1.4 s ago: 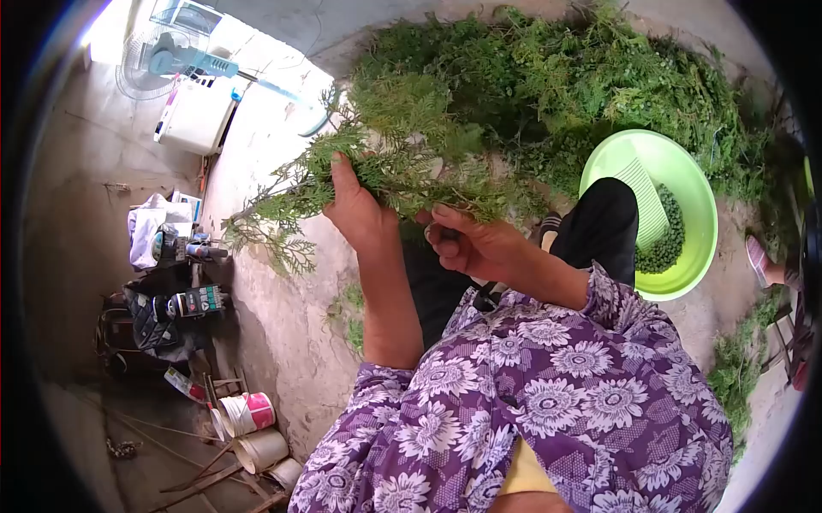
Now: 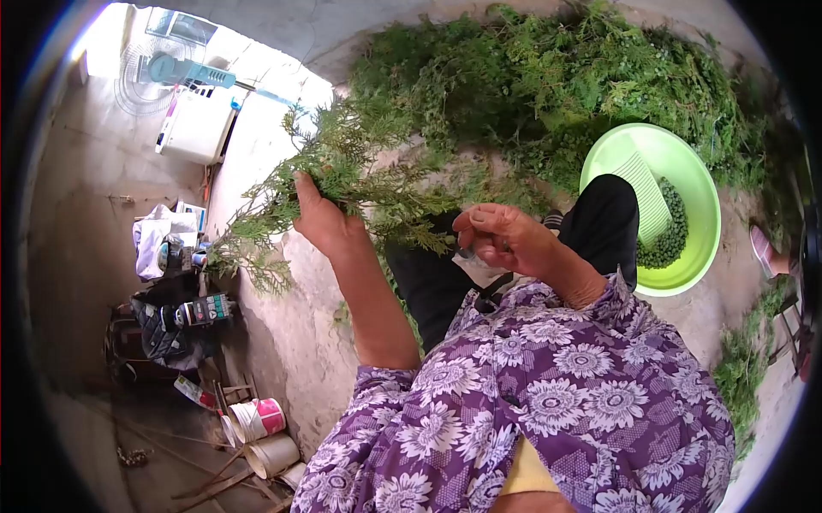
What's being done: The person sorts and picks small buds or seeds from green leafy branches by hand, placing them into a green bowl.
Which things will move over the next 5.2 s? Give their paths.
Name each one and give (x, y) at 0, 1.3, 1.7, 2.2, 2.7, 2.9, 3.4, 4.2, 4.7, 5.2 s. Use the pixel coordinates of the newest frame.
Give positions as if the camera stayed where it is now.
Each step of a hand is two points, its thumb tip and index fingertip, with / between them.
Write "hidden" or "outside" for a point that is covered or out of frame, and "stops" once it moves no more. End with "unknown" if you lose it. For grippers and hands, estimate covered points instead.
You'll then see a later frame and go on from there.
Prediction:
large leafy cypress branch: (337, 177) (338, 180) (343, 177) (336, 178) (342, 181) (365, 171) (376, 163) (409, 106) (418, 143) (425, 157)
left hand: (295, 176)/(305, 169) (296, 171)/(309, 164) (307, 164)/(317, 158) (296, 167)/(310, 162) (299, 171)/(311, 168) (308, 160)/(329, 162) (331, 151)/(344, 150) (465, 165)/(452, 141) (416, 171)/(427, 147) (439, 167)/(458, 166)
right hand: (478, 216)/(462, 227) (454, 230)/(432, 236) (453, 235)/(431, 243) (472, 233)/(478, 257) (663, 176)/(657, 167) (678, 204)/(681, 199) (631, 167)/(626, 168) (484, 179)/(474, 147) (477, 178)/(458, 175) (464, 174)/(452, 182)

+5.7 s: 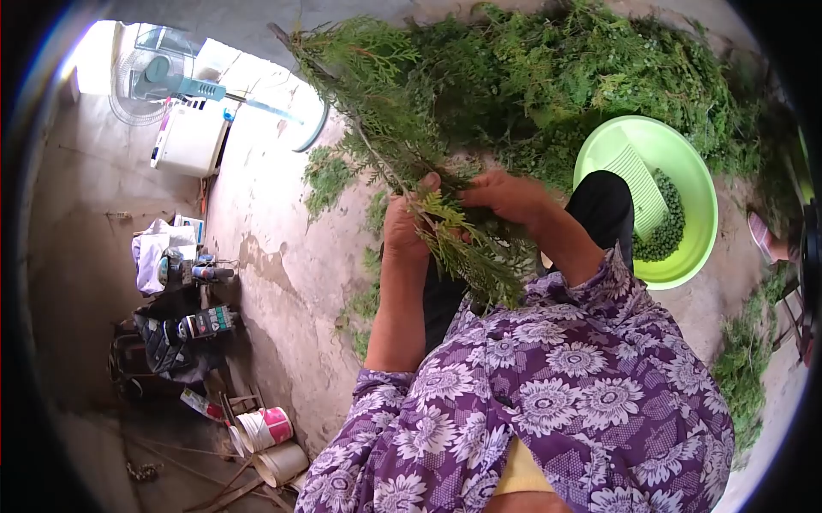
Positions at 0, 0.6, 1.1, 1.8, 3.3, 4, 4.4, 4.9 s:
large leafy cypress branch: (417, 167) (406, 186) (413, 168) (393, 173) (415, 168) (405, 177) (411, 169) (420, 172)
left hand: (427, 175)/(435, 173) (388, 190)/(407, 184) (401, 173)/(420, 169) (377, 170)/(390, 170) (412, 170)/(423, 173) (386, 174)/(400, 174) (399, 171)/(409, 171) (410, 172)/(418, 172)
right hand: (455, 197)/(451, 209) (471, 211)/(464, 199) (464, 222)/(464, 211) (494, 214)/(487, 214) (482, 235)/(489, 240) (469, 210)/(466, 209) (462, 217)/(473, 208) (464, 216)/(468, 209)

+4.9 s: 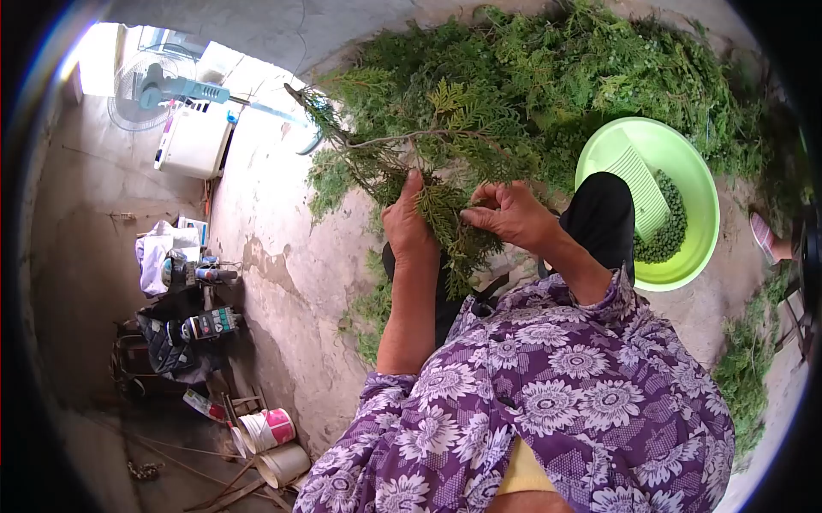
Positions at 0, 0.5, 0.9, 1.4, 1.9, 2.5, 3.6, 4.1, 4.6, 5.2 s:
large leafy cypress branch: (421, 173) (381, 180) (385, 181) (387, 180) (383, 176) (406, 175) (435, 171) (444, 170) (467, 166) (486, 164)
left hand: (412, 173)/(420, 173) (364, 176)/(376, 176) (369, 174)/(382, 174) (376, 171)/(388, 174) (364, 172)/(377, 167) (392, 164)/(403, 162) (411, 167)/(423, 168) (426, 166)/(438, 167) (456, 172)/(459, 174) (459, 170)/(495, 187)
right hand: (465, 216)/(469, 210) (487, 214)/(478, 220) (448, 244)/(456, 248) (453, 236)/(461, 254) (458, 246)/(468, 256) (484, 240)/(494, 236) (670, 209)/(671, 205) (658, 160)/(650, 162) (510, 155)/(501, 144) (500, 195)/(504, 198)

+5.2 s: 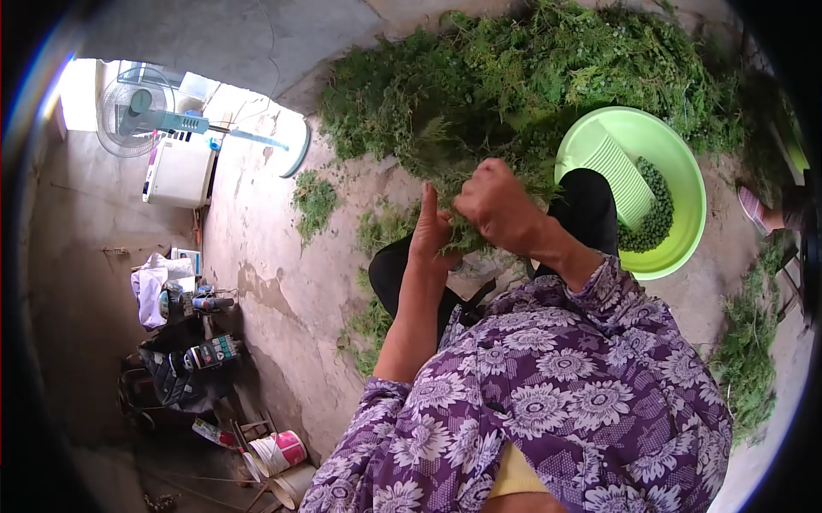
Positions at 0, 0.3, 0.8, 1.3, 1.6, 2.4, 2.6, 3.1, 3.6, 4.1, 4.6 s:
large leafy cypress branch: (456, 180) (450, 188) (456, 189) (459, 194) (460, 195) (464, 201) (451, 190) (440, 183) (416, 190) (416, 184) (424, 185)
left hand: (431, 188)/(469, 201) (444, 196)/(457, 199) (438, 190)/(440, 196) (447, 198)/(445, 200) (447, 198)/(443, 197) (444, 205)/(450, 205) (447, 207)/(447, 202) (449, 205)/(435, 195) (419, 208)/(422, 207) (421, 208)/(411, 202) (426, 207)/(413, 200)
right hand: (473, 210)/(476, 212) (470, 237)/(468, 228) (500, 207)/(498, 200) (490, 235)/(483, 209) (486, 238)/(476, 215) (484, 239)/(475, 225) (481, 236)/(474, 223) (486, 230)/(486, 217) (518, 193)/(506, 204) (485, 212)/(482, 221) (480, 226)/(481, 236)

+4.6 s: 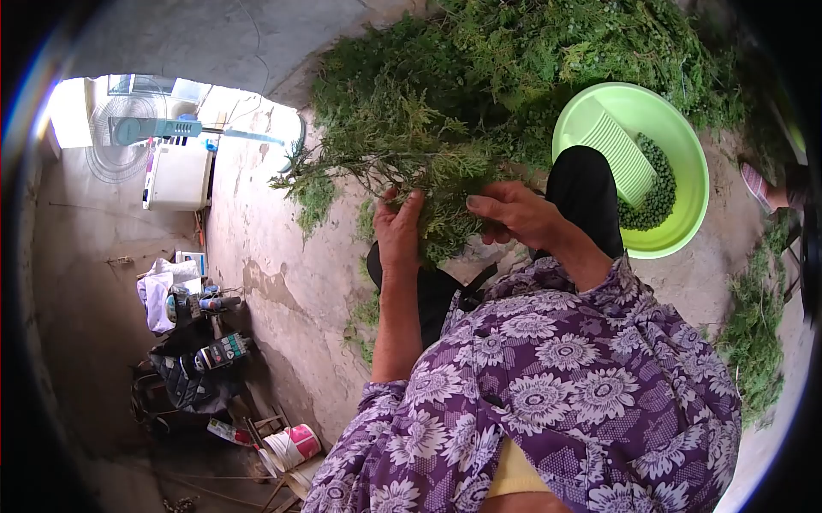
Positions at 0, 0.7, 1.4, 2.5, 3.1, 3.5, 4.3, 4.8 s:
large leafy cypress branch: (411, 169) (425, 174) (402, 166) (372, 195) (373, 215) (372, 227) (292, 257) (342, 357)
handful of green seeds: hidden hidden hidden (493, 234) (637, 163) hidden hidden hidden
left hand: (416, 191)/(403, 185) (417, 192)/(406, 188) (401, 188)/(396, 180) (361, 204)/(362, 200) (382, 217)/(387, 215) (380, 214)/(391, 229) (291, 266)/(297, 271) (304, 344)/(320, 324)
right hand: (470, 207)/(472, 218) (468, 225)/(468, 233) (459, 244)/(456, 255) (483, 211)/(467, 223) (640, 143)/(633, 143) (674, 171)/(667, 179) (665, 188)/(655, 190) (659, 181)/(650, 182)

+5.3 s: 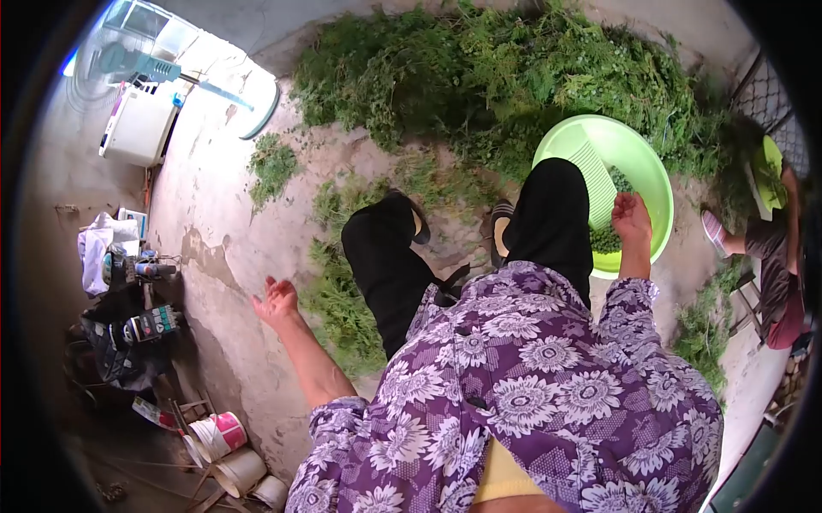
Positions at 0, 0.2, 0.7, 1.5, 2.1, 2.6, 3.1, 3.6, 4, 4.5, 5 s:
small leafy cypress sprig: hidden hidden hidden (489, 170) (466, 130) (424, 110) (407, 108) (403, 103) (409, 100) (424, 107) (451, 134)
left hand: (246, 301)/(264, 282) (259, 262)/(278, 249) (327, 151)/(351, 143) (359, 133)/(384, 122) (370, 124)/(392, 119) (408, 114)/(413, 121) (400, 122)/(400, 117) (395, 120)/(399, 119) (396, 116)/(401, 115) (410, 112)/(404, 109) (452, 122)/(455, 120)
right hand: (634, 193)/(625, 194) (636, 184)/(628, 186) (593, 163)/(589, 171) (481, 155)/(492, 157) (482, 114)/(481, 111) (429, 160)/(418, 139) (418, 140)/(413, 127) (470, 87)/(466, 88) (447, 96)/(442, 100) stops

